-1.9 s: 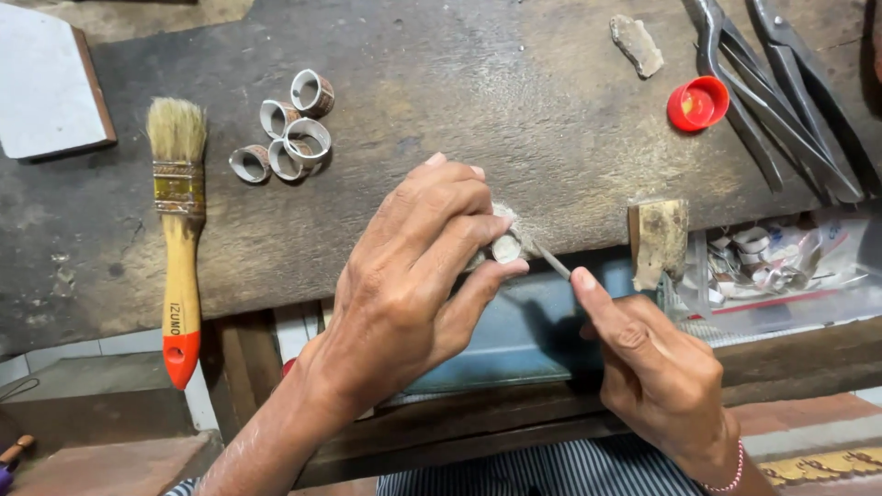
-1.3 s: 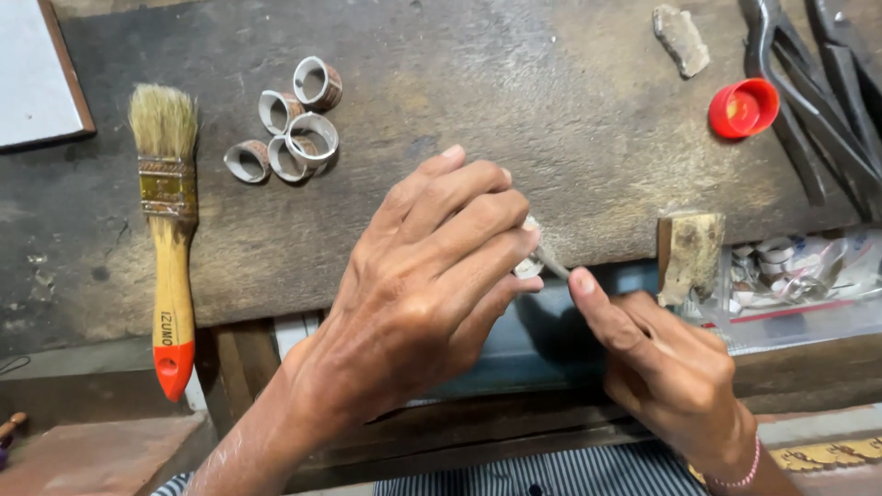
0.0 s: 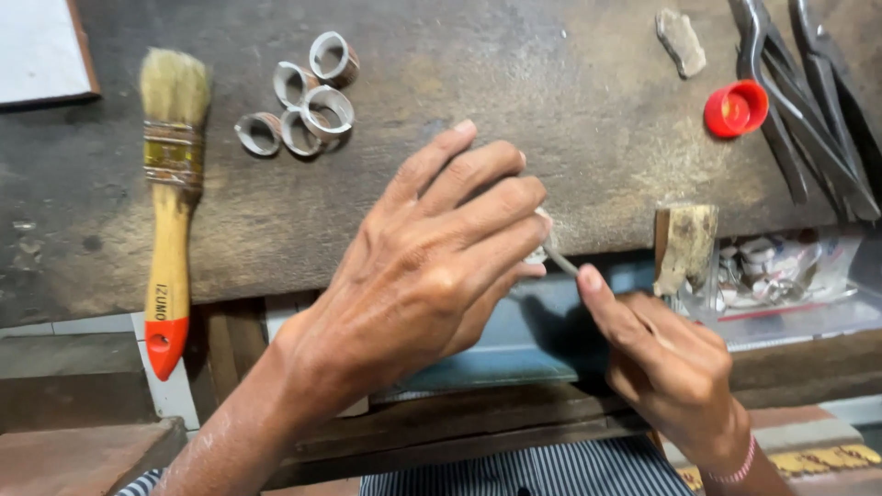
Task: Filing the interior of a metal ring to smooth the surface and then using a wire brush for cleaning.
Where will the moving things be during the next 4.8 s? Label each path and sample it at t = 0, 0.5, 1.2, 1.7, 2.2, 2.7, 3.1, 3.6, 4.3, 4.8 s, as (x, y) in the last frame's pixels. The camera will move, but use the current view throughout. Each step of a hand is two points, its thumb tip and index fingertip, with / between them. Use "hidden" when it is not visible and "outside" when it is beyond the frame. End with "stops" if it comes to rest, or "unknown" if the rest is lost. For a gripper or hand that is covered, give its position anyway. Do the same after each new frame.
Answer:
metal file with red handle: (579, 276) (580, 276) (581, 276) (574, 279) (579, 286) (578, 276) (579, 269) (601, 272) (569, 269) (572, 275)
left hand: (546, 246)/(535, 237) (543, 251)/(538, 235) (539, 258)/(535, 236) (544, 249)/(530, 230) (547, 241)/(528, 240) (547, 242)/(535, 237) (548, 244)/(531, 236) (547, 259)/(550, 206) (545, 248)/(547, 223) (545, 249)/(551, 227)
right hand: (638, 313)/(590, 276) (639, 316)/(592, 281) (635, 319)/(593, 282) (623, 320)/(588, 283) (628, 328)/(591, 294) (633, 321)/(592, 282) (641, 317)/(592, 274) (625, 315)/(613, 276) (625, 322)/(580, 271) (640, 324)/(588, 278)

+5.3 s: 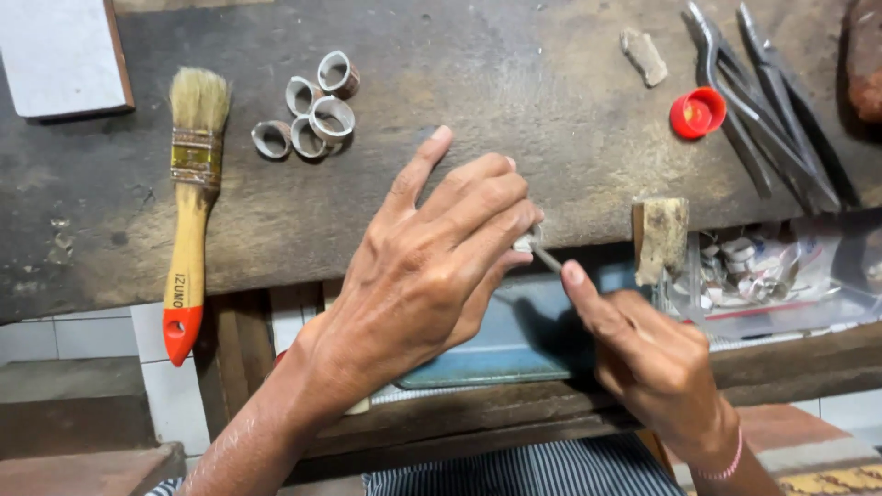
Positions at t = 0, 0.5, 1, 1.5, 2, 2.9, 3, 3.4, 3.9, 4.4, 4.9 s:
patterned silver ring: (525, 241) (530, 243) (535, 243) (592, 284) (582, 301) (403, 220) (376, 214) hidden hidden hidden hidden
metal file with red handle: (562, 270) (571, 274) (620, 292) (674, 265) (686, 276) (717, 301) (717, 303) (675, 265) (631, 226) (617, 174) (617, 174)
brass wire brush with wooden block handle: hidden (370, 352) (370, 352) (370, 352) (370, 352) (370, 352) (370, 352) (370, 352) (370, 352) (351, 357) (282, 407)
left hand: (527, 243)/(531, 216) (528, 251)/(536, 216) (539, 257)/(543, 220) (584, 308)/(588, 265) (578, 325)/(585, 313) (449, 212)/(415, 228) (423, 205)/(393, 222) (566, 326)/(594, 315) (611, 398)/(632, 394) (622, 406)/(645, 371) unknown
right hand: (619, 307)/(573, 274) (626, 311)/(582, 276) (648, 324)/(640, 288) (683, 302)/(694, 260) (683, 289)/(696, 252) (693, 310)/(729, 271) (693, 309)/(729, 272) (717, 323)/(703, 281) (656, 208)/(627, 191) (387, 357)/(320, 352) (351, 401)/(277, 356)

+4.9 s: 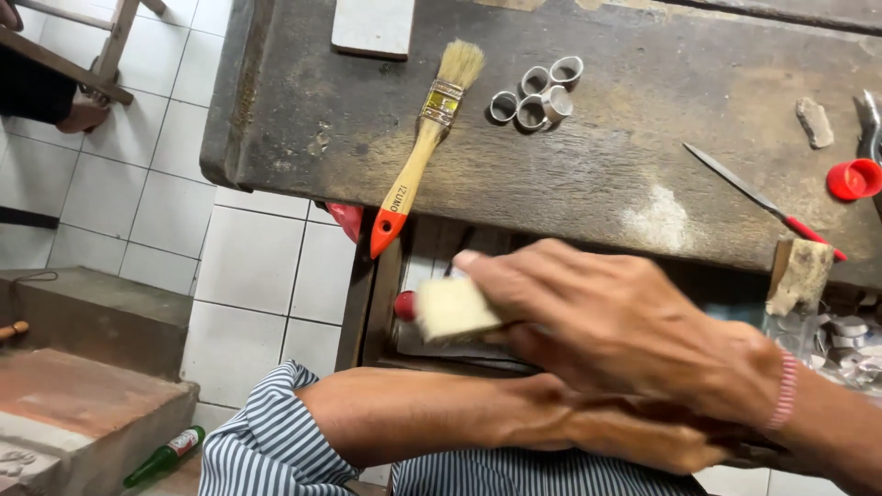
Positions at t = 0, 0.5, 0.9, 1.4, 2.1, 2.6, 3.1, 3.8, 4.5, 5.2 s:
patterned silver ring: hidden hidden hidden hidden hidden (635, 336) (629, 330) (637, 336) (615, 324) (616, 335)
brass wire brush with wooden block handle: (462, 309) (821, 360) (726, 383) (680, 361) (634, 359) (680, 355) (660, 338) (712, 359) (616, 382) (663, 313)
right hand: (511, 325)/(477, 264) (861, 394)/(860, 324) (762, 402)/(748, 345) (691, 373)/(693, 337) (675, 367)/(669, 316) (688, 370)/(694, 318) (683, 350)/(674, 305) (711, 351)/(726, 308) (671, 374)/(660, 340) (688, 333)/(683, 291)

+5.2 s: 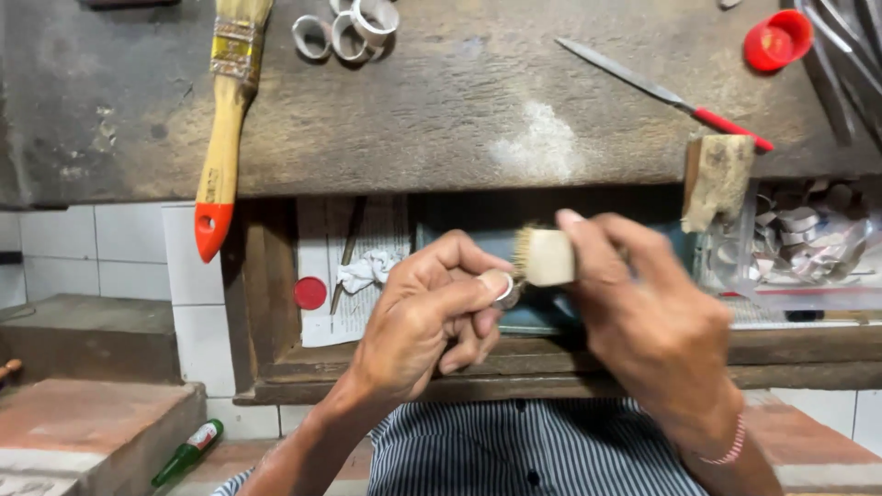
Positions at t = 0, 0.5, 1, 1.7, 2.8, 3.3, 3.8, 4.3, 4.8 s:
patterned silver ring: (504, 289) (501, 266) (493, 253) (501, 253) (498, 254) (501, 258) (501, 259) (500, 266) (504, 278)
brass wire brush with wooden block handle: (546, 258) (578, 249) (581, 250) (584, 246) (582, 243) (580, 242) (578, 242) (579, 242) (546, 279)
left hand: (497, 278)/(496, 281) (495, 259)/(518, 250) (510, 282)/(522, 228) (507, 279)/(516, 219) (509, 284)/(510, 226) (503, 287)/(508, 229) (501, 287)/(508, 230) (508, 291)/(502, 226) (491, 284)/(486, 228)
right hand: (577, 275)/(563, 227) (588, 267)/(599, 211) (588, 272)/(603, 219) (590, 273)/(608, 221) (583, 270)/(606, 218) (582, 268)/(604, 217) (579, 268)/(600, 217) (582, 265)/(603, 214) (571, 275)/(566, 238)

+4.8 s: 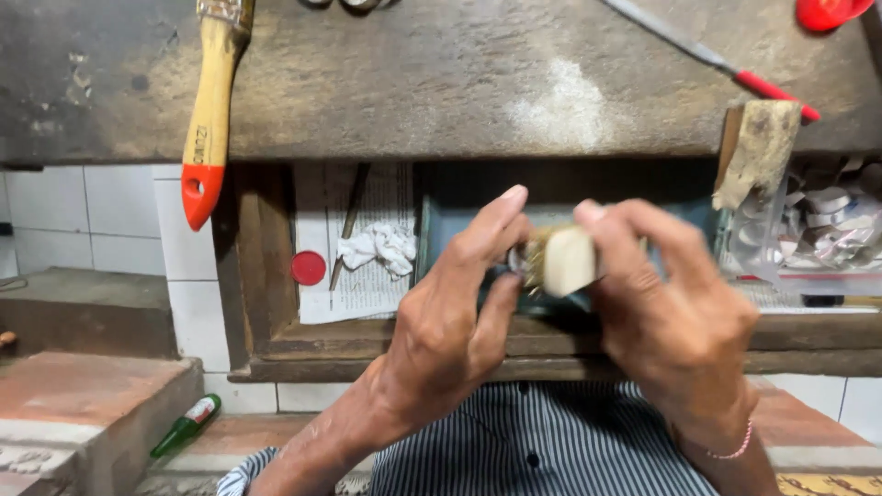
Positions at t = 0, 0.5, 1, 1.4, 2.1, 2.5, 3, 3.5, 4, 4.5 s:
patterned silver ring: (518, 259) (536, 260) (547, 272) (535, 266) (532, 265) stops
brass wire brush with wooden block handle: (562, 260) (601, 226) (612, 221) (609, 221) (599, 221) (598, 222) (594, 221) (591, 222) (589, 222) (598, 220)
left hand: (502, 266)/(500, 204) (537, 285)/(530, 222) (543, 296)/(545, 253) (533, 285)/(534, 261) (531, 287)/(530, 257) (529, 288)/(528, 255) (528, 286)/(528, 254) (528, 285)/(526, 254) (527, 286)/(526, 256) (528, 285)/(522, 270)
right hand: (590, 257)/(586, 217) (618, 248)/(634, 191) (612, 245)/(641, 191) (607, 249)/(639, 190) (603, 251)/(628, 192) (599, 252)/(624, 191) (596, 252)/(620, 191) (592, 254)/(615, 192) (590, 255)/(613, 194) (599, 256)/(622, 191)

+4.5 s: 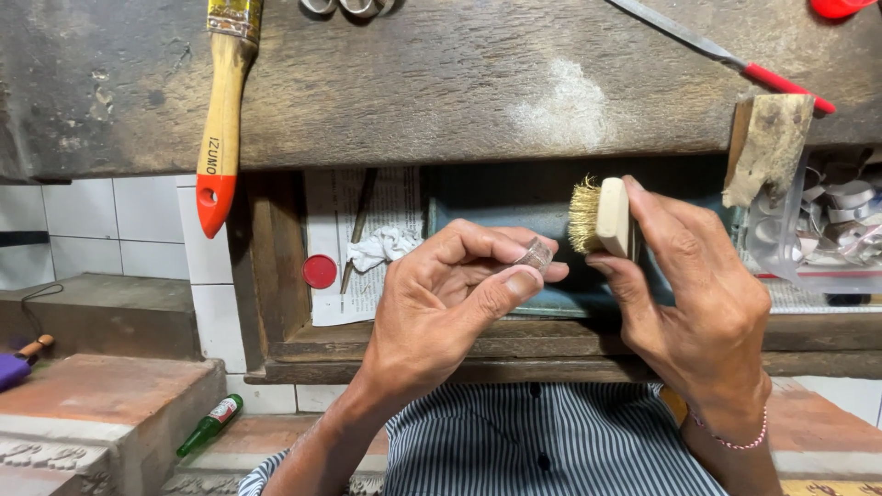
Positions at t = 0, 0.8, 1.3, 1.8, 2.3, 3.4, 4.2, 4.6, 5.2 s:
patterned silver ring: (536, 256) (557, 271) (545, 253) (536, 251) (536, 250) (534, 253) (534, 262) (536, 265) (541, 269)
brass wire brush with wooden block handle: (605, 216) (625, 302) (609, 228) (609, 227) (609, 225) stops
left hand: (532, 283)/(526, 268) (551, 290)/(552, 283) (545, 282)/(535, 223) (530, 269)/(544, 230) (528, 269)/(543, 231) (537, 279)/(541, 231) (550, 298)/(529, 246) (554, 298)/(530, 248) (559, 301)/(530, 253)
right hand: (607, 253)/(630, 186) (635, 298)/(643, 237) (612, 260)/(637, 193) (608, 263)/(638, 198) (607, 260)/(636, 199) (606, 263)/(635, 198) (601, 260)/(635, 196) (599, 259)/(628, 196) (598, 260)/(627, 196)

